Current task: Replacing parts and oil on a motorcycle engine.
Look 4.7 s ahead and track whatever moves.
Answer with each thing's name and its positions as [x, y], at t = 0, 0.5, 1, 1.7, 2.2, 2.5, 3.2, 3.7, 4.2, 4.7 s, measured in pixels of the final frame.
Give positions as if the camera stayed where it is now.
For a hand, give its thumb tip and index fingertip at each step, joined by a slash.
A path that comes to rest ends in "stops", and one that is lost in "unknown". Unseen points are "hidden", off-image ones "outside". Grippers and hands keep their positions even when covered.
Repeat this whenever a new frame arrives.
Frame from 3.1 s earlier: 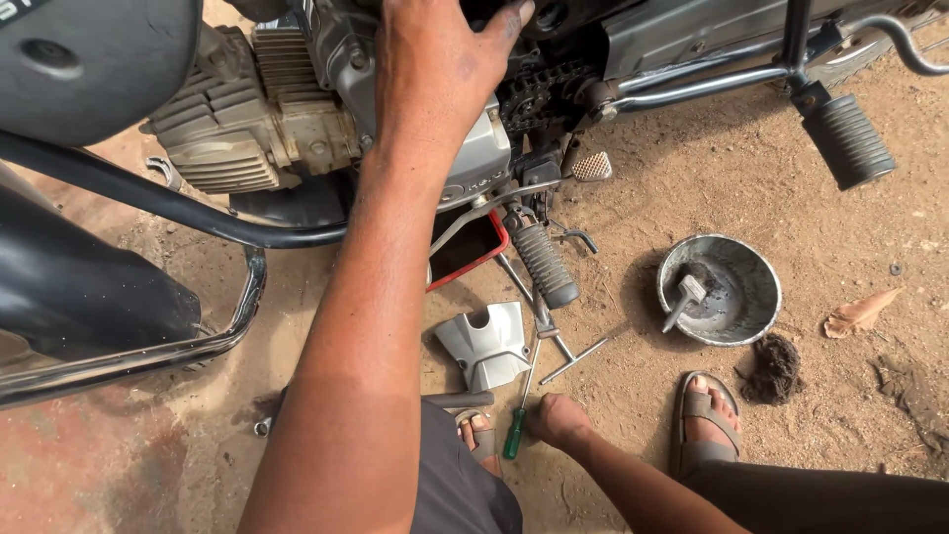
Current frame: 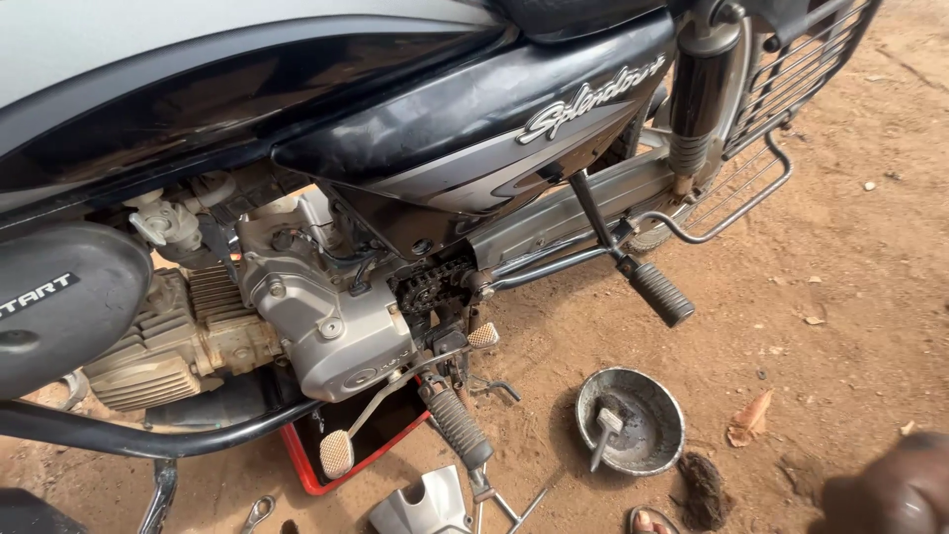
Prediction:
small metal screw: hidden hidden [775, 508] [745, 467] [734, 472] [599, 369] [458, 262] [455, 252] stops

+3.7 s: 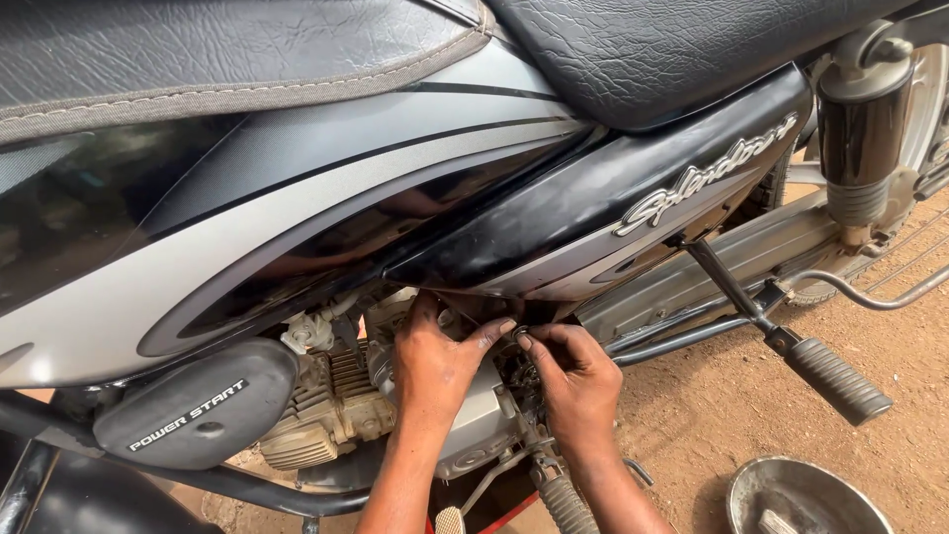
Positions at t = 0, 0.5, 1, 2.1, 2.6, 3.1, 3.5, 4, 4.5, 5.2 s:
green-handled screwdriver: hidden hidden hidden outside outside outside outside [671, 457] [656, 456] [677, 471]
small metal screw: [520, 332] [521, 321] [514, 317] hidden [487, 350] stops
left hand: [509, 324]/[459, 296] [507, 321]/[462, 299] [507, 322]/[461, 299] [509, 297]/[453, 263] [500, 290]/[437, 257] [501, 317]/[438, 277] [532, 318]/[473, 270] [534, 318]/[471, 268] [537, 320]/[473, 271] [557, 350]/[577, 370]
right hand: [527, 341]/[535, 336] [526, 337]/[536, 328] [523, 338]/[534, 335] [555, 335]/[552, 320] outside outside outside outside/[730, 514] outside/[688, 507] [705, 521]/[704, 509]

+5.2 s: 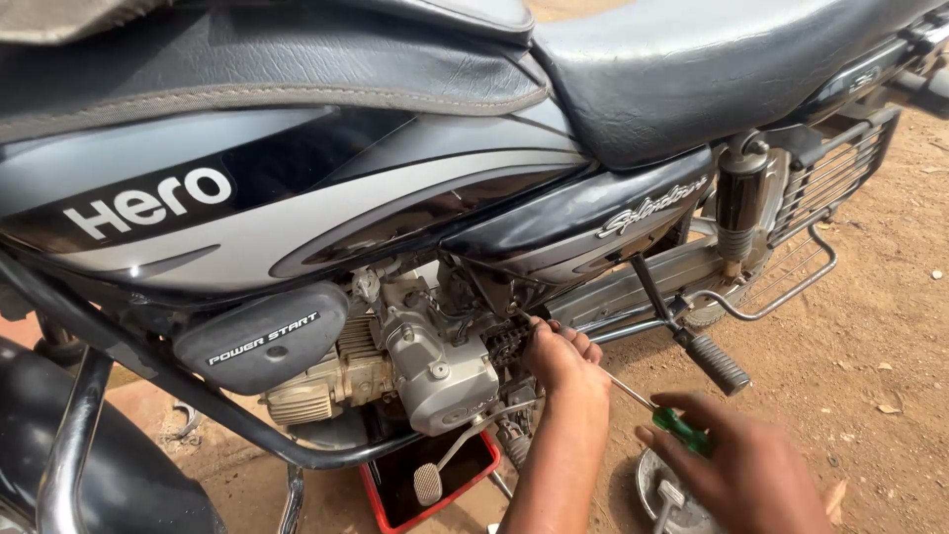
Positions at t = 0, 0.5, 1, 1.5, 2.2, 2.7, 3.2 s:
green-handled screwdriver: [629, 392] [626, 396] [620, 404] [580, 389] [593, 400] [587, 409] [604, 404]
left hand: [534, 314]/[554, 325] [529, 314]/[549, 325] [526, 312]/[537, 320] [511, 300]/[519, 308] [507, 307]/[518, 313] [506, 322]/[515, 321] [509, 312]/[522, 308]
right hand: [657, 410]/[653, 406] [675, 436]/[684, 414] [665, 418]/[635, 437] [636, 415]/[612, 435] [642, 425]/[635, 433] [633, 442]/[640, 449] [646, 436]/[653, 464]

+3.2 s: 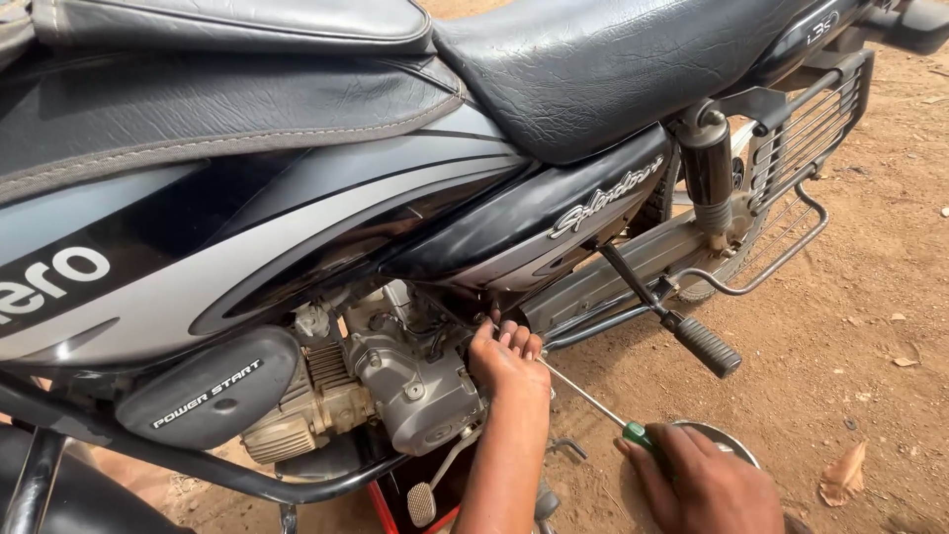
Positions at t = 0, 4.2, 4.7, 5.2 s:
left hand: [486, 322]/[497, 317] [500, 329]/[470, 331] [490, 319]/[475, 332] [536, 345]/[538, 353]

